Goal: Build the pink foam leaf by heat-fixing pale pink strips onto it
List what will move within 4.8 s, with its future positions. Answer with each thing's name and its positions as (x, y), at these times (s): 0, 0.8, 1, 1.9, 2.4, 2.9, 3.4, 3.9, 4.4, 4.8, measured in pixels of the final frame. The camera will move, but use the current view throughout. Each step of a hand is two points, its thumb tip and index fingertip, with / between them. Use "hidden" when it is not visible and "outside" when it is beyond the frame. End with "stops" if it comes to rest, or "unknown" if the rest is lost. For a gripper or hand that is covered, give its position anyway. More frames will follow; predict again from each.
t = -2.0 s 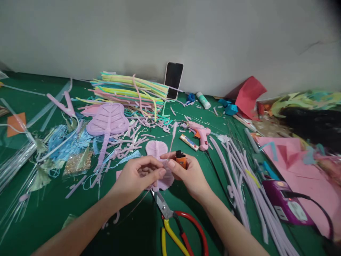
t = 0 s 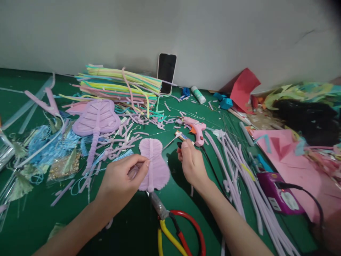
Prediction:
orange lighter: (180, 151) (180, 148) (175, 150) (179, 150) (177, 146) (172, 148) (173, 147) (174, 145) (175, 144) (177, 143)
right hand: (183, 143)/(180, 154) (183, 141)/(188, 160) (179, 145)/(184, 158) (183, 142)/(181, 158) (180, 145)/(187, 145) (176, 147)/(182, 147) (177, 146)/(183, 146) (178, 145)/(183, 145) (179, 143)/(184, 144) (181, 142)/(186, 142)

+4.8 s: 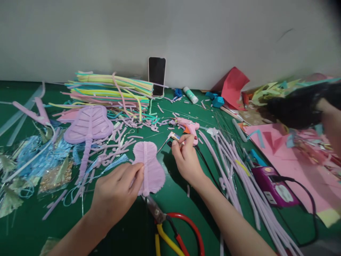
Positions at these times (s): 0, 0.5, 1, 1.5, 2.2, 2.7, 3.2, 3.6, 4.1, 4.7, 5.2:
orange lighter: (170, 144) (173, 143) (174, 142) (175, 141) (177, 140) (179, 139) (180, 139) (180, 138) (178, 140) (175, 142) (171, 145)
right hand: (174, 143)/(179, 143) (176, 142)/(181, 142) (178, 140)/(182, 141) (179, 140)/(184, 141) (181, 139)/(186, 140) (183, 138)/(188, 139) (185, 137)/(189, 138) (185, 137)/(189, 139) (182, 139)/(187, 140) (179, 141)/(184, 142) (175, 144)/(179, 144)

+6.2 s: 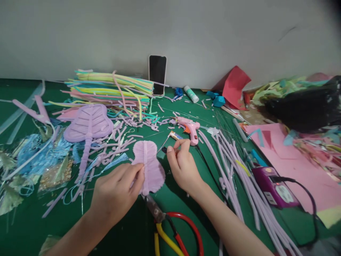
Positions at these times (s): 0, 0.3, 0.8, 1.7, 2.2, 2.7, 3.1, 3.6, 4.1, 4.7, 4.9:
orange lighter: (166, 151) (164, 152) (172, 148) (177, 153) stops
white and blue printed lighter: (176, 137) (176, 137) (176, 137) (176, 137) (178, 140) (181, 144) (179, 144) (179, 145) (181, 149) stops
thin wire with pink fuzzy tip: (144, 165) (144, 165) (143, 165) (133, 153) (132, 153) (137, 155) stops
left hand: (141, 170)/(142, 171) (140, 171)/(141, 171) (138, 171)/(141, 170) (127, 161)/(131, 167) (127, 159)/(131, 164) (134, 163)/(135, 167) (136, 163)/(137, 168) (135, 163)/(136, 167) stops
right hand: (169, 149)/(174, 150) (168, 151)/(173, 152) (176, 144)/(179, 145) (180, 140)/(181, 137) unknown

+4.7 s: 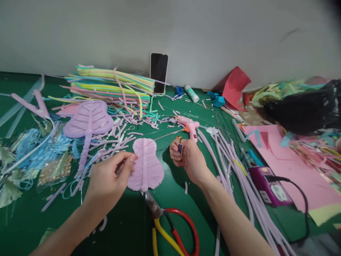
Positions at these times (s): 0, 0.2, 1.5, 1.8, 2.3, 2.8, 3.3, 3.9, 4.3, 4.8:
white and blue printed lighter: (180, 147) (179, 149) (168, 153) (199, 136) (202, 144) (200, 144) (200, 144) (184, 144) (171, 154) (180, 144)
left hand: (135, 158)/(135, 163) (135, 158)/(134, 162) (132, 152)/(133, 155) (133, 153)/(133, 156) (132, 154)/(133, 157) (132, 153)/(133, 156) (132, 153)/(133, 157) (132, 152)/(133, 157) (137, 156)/(137, 161) (138, 158)/(138, 163)
right hand: (178, 142)/(177, 150) (179, 139)/(175, 152) (171, 145)/(167, 151) (199, 133)/(199, 139) (199, 136)/(200, 145) (198, 136)/(200, 146) (199, 137)/(202, 144) (189, 131)/(178, 148) (171, 145)/(170, 161) (181, 139)/(178, 150)

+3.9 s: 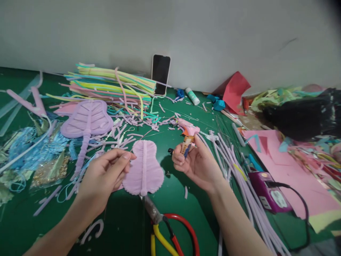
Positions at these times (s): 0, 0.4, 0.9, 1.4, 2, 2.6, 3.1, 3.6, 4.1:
white and blue printed lighter: (186, 147) (172, 157) (182, 148) (185, 151) (183, 152) (181, 147) (182, 155) (181, 154) (183, 146)
thin wire with pink fuzzy tip: (134, 153) (138, 153) stops
left hand: (132, 155)/(133, 160) (137, 159)/(137, 163) (139, 161)/(138, 166) (139, 162)/(137, 166) (137, 161)/(136, 166) stops
right hand: (192, 134)/(180, 152) (172, 148)/(171, 165) (183, 142)/(179, 153) (184, 147)/(181, 154) (182, 153)/(179, 156) (177, 150)/(179, 149) (183, 149)/(182, 162) (183, 148)/(182, 160) (184, 142)/(180, 144)

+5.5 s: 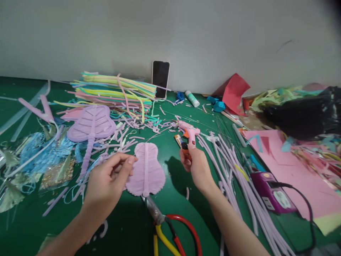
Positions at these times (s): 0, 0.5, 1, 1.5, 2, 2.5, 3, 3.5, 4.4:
orange lighter: (185, 149) (186, 145) (182, 145) (182, 144) (181, 144) (184, 143) (188, 141) (183, 144) (174, 154)
thin wire with pink fuzzy tip: (136, 155) (140, 158) (141, 159) (142, 158) (143, 159) (143, 159) (144, 159) (143, 159) (138, 159)
left hand: (133, 160)/(134, 164) (139, 164)/(138, 169) (142, 166)/(140, 172) (141, 165)/(139, 170) (142, 166)/(140, 171) (143, 166)/(141, 172) (143, 166)/(140, 172) (143, 165)/(141, 171) (138, 159)/(142, 165)
right hand: (189, 142)/(184, 162) (187, 141)/(187, 159) (184, 144)/(184, 158) (183, 145)/(183, 158) (183, 145)/(183, 158) (185, 144)/(184, 156) (189, 142)/(186, 153) (184, 145)/(184, 158) (164, 150)/(162, 158)

